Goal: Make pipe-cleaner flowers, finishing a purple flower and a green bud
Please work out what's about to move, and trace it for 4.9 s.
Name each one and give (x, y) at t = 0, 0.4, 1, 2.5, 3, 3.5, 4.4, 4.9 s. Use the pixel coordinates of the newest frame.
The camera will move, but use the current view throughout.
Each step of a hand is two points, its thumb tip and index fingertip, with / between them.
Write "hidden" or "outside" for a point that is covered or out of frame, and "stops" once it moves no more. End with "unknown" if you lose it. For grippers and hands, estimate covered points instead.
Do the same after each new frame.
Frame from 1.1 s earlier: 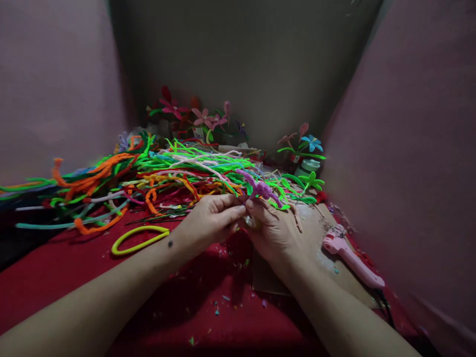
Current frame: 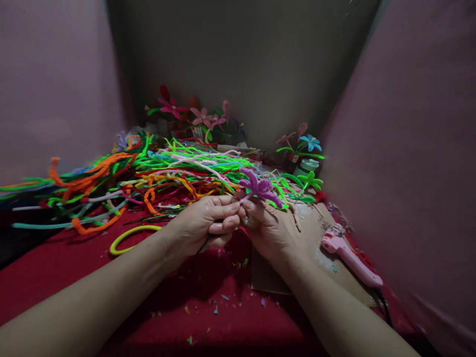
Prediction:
left hand: (244, 208)/(244, 213) (242, 210)/(243, 216) (240, 209)/(241, 222) (244, 202)/(242, 206) (235, 211)/(239, 208) (236, 210)/(240, 209) (246, 213)/(244, 215) (236, 196)/(236, 191)
right hand: (245, 204)/(245, 203) (247, 201)/(246, 201) (246, 202)/(245, 201) (243, 201)/(235, 198) (245, 200)/(235, 198) (245, 200)/(235, 196) (251, 198)/(240, 204) (250, 205)/(249, 192)

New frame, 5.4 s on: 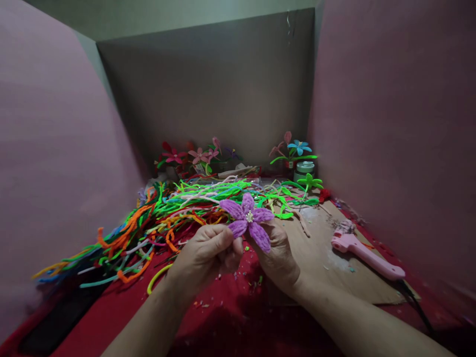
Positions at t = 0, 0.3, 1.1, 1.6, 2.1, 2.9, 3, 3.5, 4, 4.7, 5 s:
purple pipe-cleaner flower: (248, 218) (246, 221) (243, 225) (245, 221) (257, 207) (244, 210) (245, 210) (246, 212) (246, 214) (249, 214) (250, 216)
left hand: (236, 230)/(241, 253) (229, 241)/(237, 261) (218, 200)/(211, 235) (218, 201)/(222, 223) (246, 232)/(247, 227) (239, 229)/(234, 240) (238, 230)/(232, 240) (240, 232)/(242, 241) (237, 237)/(241, 246) (240, 233)/(242, 239) (243, 237)/(243, 245)
right hand: (244, 229)/(240, 223) (242, 235)/(239, 234) (240, 237)/(235, 234) (241, 231)/(237, 221) (248, 219)/(244, 213) (239, 227)/(231, 218) (239, 228)/(233, 220) (240, 231)/(239, 226) (236, 233)/(234, 233) (239, 232)/(235, 229) (240, 230)/(239, 226)

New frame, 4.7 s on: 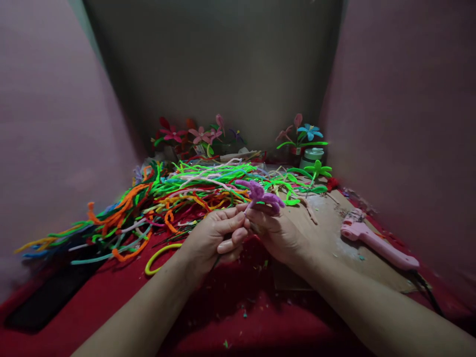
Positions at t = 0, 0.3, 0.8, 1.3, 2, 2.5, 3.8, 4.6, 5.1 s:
left hand: (248, 215)/(251, 221) (251, 219)/(250, 227) (256, 222)/(256, 229) (256, 219)/(255, 219) (249, 214)/(243, 225) (249, 218)/(249, 225) (240, 213)/(242, 221) (247, 214)/(247, 222) (243, 219)/(248, 222)
right hand: (247, 213)/(243, 210) (249, 211)/(248, 206) (249, 217)/(249, 219) (254, 206)/(255, 223) (247, 210)/(245, 203) (250, 216)/(242, 204) (245, 213)/(238, 209) (248, 211)/(244, 208) (249, 211)/(247, 209)

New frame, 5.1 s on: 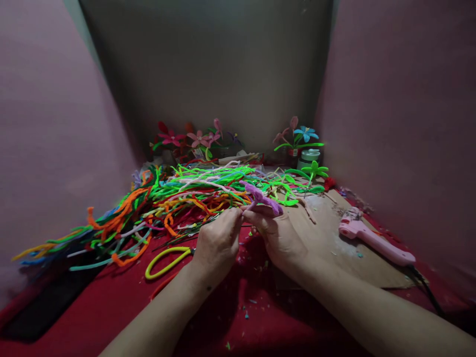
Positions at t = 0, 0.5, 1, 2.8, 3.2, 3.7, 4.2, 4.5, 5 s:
purple pipe-cleaner flower: (260, 198) (259, 190) (264, 194) (261, 189) (256, 195) (257, 195) (260, 196) (257, 196) (254, 190)
right hand: (248, 211)/(247, 209) (246, 212)/(238, 208) (253, 207)/(252, 206) (250, 205)/(240, 208) (242, 212)/(235, 216) (246, 215)/(237, 208) (248, 213)/(247, 209) (243, 213)/(239, 207) (245, 212)/(236, 207)

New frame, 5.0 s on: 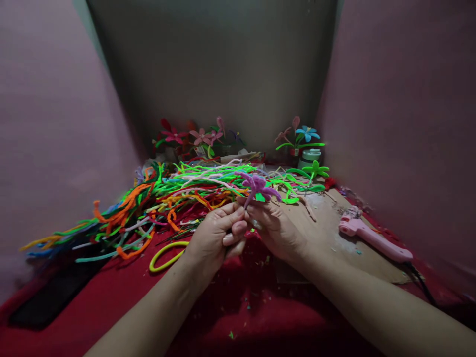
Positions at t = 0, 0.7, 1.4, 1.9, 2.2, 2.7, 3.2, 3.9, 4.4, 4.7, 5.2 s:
purple pipe-cleaner flower: (257, 186) (257, 189) (254, 186) (258, 189) (258, 189) (254, 184) (258, 186) (263, 186) (262, 184) (265, 184) (267, 181)
right hand: (248, 207)/(239, 203) (250, 207)/(248, 206) (248, 209)/(240, 206) (251, 210)/(251, 206) (248, 211)/(249, 205) (248, 210)/(242, 202) (250, 213)/(250, 205) stops

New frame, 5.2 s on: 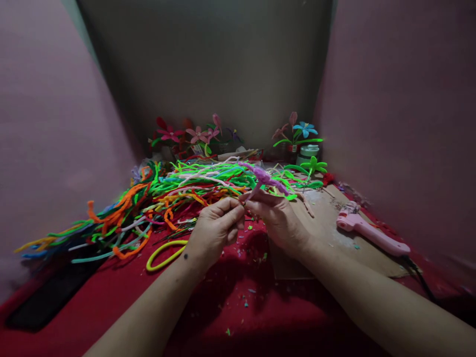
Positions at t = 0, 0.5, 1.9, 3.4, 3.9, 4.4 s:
purple pipe-cleaner flower: (263, 178) (262, 179) (263, 177) (300, 148) (296, 153) (276, 166)
green pipe-cleaner leaf: hidden hidden hidden (258, 192) (262, 180) (243, 165)
small roll of tape: hidden hidden hidden (288, 181) (286, 187) (271, 199)
left hand: (248, 206)/(242, 217) (242, 204)/(239, 216) (250, 211)/(247, 220) (258, 202)/(257, 208) (261, 194)/(257, 196) (250, 187)/(246, 187)
right hand: (249, 205)/(245, 199) (247, 204)/(240, 198) (246, 201)/(241, 202) (292, 169)/(287, 170) (286, 174)/(280, 174) (265, 189)/(260, 188)

